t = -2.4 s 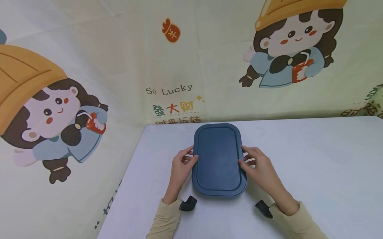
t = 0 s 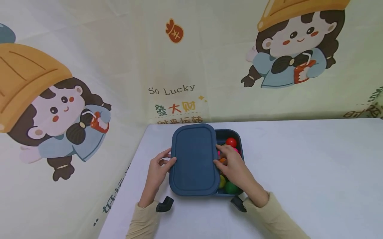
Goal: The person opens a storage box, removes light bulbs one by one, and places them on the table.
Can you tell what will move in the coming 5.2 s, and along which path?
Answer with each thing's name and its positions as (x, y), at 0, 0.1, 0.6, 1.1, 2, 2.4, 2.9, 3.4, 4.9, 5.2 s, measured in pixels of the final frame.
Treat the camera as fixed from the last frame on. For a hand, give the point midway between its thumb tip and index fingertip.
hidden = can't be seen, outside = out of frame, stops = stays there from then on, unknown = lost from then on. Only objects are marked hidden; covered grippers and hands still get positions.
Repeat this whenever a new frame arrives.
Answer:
dark blue box lid: (194, 159) (193, 158) (185, 158) (179, 158) (170, 158) (166, 159) (165, 161) (165, 162) (165, 166) (165, 167)
left hand: (173, 155) (172, 155) (166, 154) (159, 154) (151, 154) (148, 156) (147, 157) (147, 160) stops
right hand: (215, 155) (214, 154) (206, 155) (199, 154) (188, 156) (184, 157) (181, 159) (181, 163) (177, 160) (179, 158)

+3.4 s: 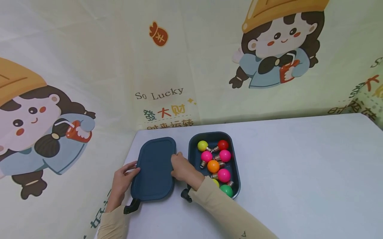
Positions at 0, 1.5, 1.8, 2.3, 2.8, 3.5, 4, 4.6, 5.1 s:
left hand: (136, 166) (133, 169) (134, 168) (141, 167) (153, 165) (171, 161) (184, 160) (187, 158) (188, 162)
right hand: (171, 168) (167, 165) (169, 163) (175, 161) (184, 160) (207, 161) (219, 161) stops

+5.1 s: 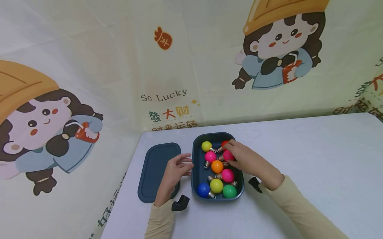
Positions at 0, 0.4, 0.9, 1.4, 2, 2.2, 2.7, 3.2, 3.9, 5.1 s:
pink light bulb: (227, 156) (227, 156) (226, 157) (225, 157) (225, 159) (225, 159) (224, 157) (227, 152) (235, 150) (247, 143)
right hand: (225, 159) (221, 161) (222, 161) (223, 160) (222, 163) (221, 163) (220, 163) (225, 158) (233, 155) (244, 146)

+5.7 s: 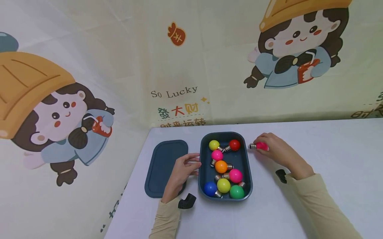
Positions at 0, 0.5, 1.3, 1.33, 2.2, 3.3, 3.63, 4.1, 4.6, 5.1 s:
pink light bulb: (260, 146) (259, 148) (259, 148) (259, 148) (253, 157) stops
right hand: (258, 149) (257, 151) (257, 149) (257, 149) (252, 146) (231, 144) (228, 144) (226, 145) stops

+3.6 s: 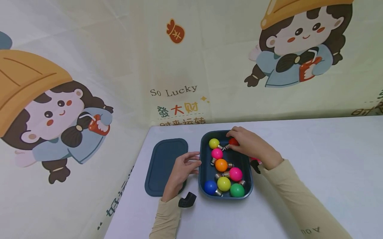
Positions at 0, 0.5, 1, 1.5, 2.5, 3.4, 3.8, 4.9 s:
red light bulb: (233, 143) (232, 143) (230, 143) (231, 146) (232, 143) (243, 141) (249, 141) (267, 145)
right hand: (229, 144) (227, 144) (226, 145) (228, 147) (230, 147) (241, 145) (247, 145) (265, 148)

